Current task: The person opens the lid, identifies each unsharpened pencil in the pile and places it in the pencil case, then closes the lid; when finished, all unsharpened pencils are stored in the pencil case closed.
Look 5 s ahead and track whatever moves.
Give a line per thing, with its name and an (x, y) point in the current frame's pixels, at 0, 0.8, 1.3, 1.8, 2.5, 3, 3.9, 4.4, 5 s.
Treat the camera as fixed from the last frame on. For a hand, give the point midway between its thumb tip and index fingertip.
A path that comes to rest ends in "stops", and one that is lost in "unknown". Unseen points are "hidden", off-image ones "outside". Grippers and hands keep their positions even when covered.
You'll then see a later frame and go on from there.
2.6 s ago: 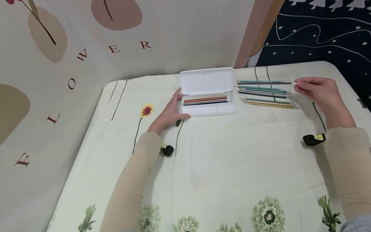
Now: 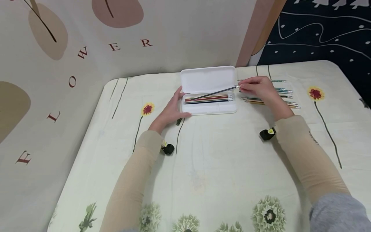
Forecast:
dark gray unsharpened pencil: (215, 93) (211, 97) (209, 100) stops
right hand: (235, 83) (228, 90) (235, 88) (244, 85) (260, 82) (274, 82) (287, 87) (286, 91) (284, 95)

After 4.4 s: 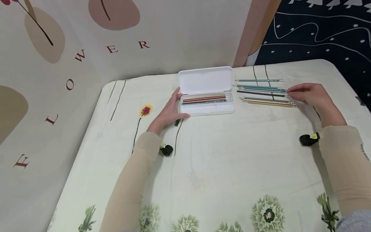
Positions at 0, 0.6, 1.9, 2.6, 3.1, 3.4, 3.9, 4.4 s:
black unsharpened pencil: (263, 93) (263, 93) (263, 93) (263, 84) (266, 74) (268, 70) (259, 68) (244, 73)
right hand: (283, 90) (281, 95) (283, 92) (287, 83) (291, 74) (292, 70) (284, 67) (267, 71)

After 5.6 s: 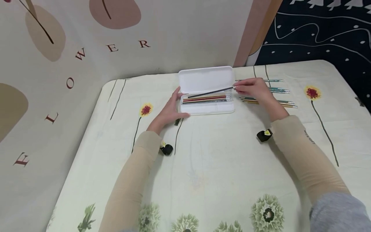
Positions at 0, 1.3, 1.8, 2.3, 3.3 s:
black unsharpened pencil: (212, 92) (207, 98) stops
right hand: (231, 85) (230, 78) (229, 69) (228, 68) unknown

